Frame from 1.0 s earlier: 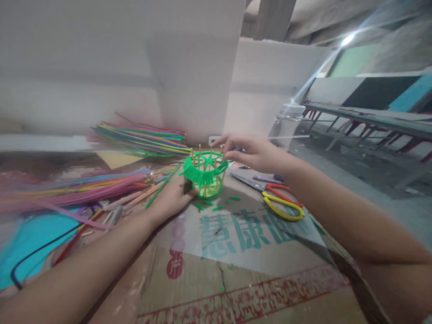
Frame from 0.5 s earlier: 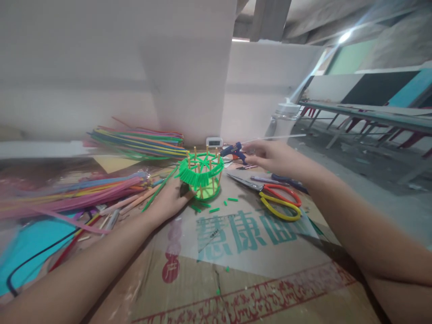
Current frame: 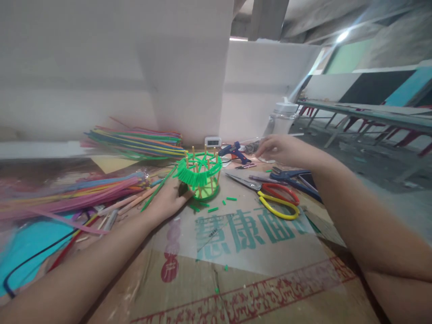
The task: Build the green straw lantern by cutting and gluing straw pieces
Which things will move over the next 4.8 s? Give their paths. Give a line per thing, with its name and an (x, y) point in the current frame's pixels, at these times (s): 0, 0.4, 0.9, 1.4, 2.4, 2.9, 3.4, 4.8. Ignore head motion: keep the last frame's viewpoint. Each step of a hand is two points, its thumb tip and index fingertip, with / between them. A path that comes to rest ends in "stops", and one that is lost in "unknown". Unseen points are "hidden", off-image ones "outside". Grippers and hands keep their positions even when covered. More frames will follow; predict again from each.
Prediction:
right hand: (260, 155)/(257, 158) (210, 149)/(205, 152) (203, 158)/(200, 159) (224, 116)/(226, 120) (281, 136)/(283, 138) (246, 160)/(245, 165) (226, 201)/(222, 205) (231, 220)/(250, 229)

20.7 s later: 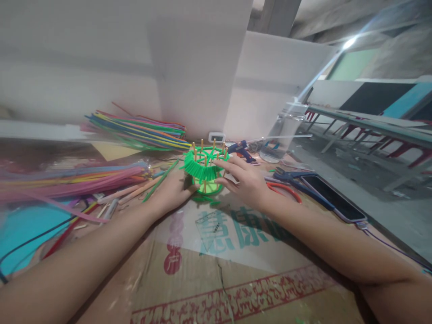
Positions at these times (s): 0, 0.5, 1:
right hand: (216, 180)/(213, 164) (221, 181)/(212, 174) (223, 195)/(231, 201)

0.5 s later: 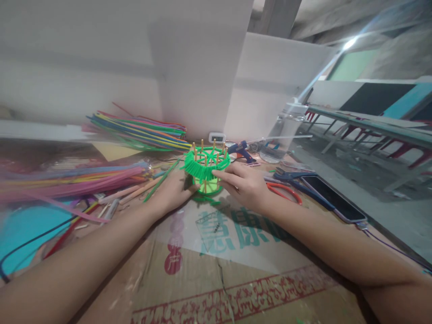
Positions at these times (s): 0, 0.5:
right hand: (221, 181)/(212, 174) (224, 195)/(231, 202)

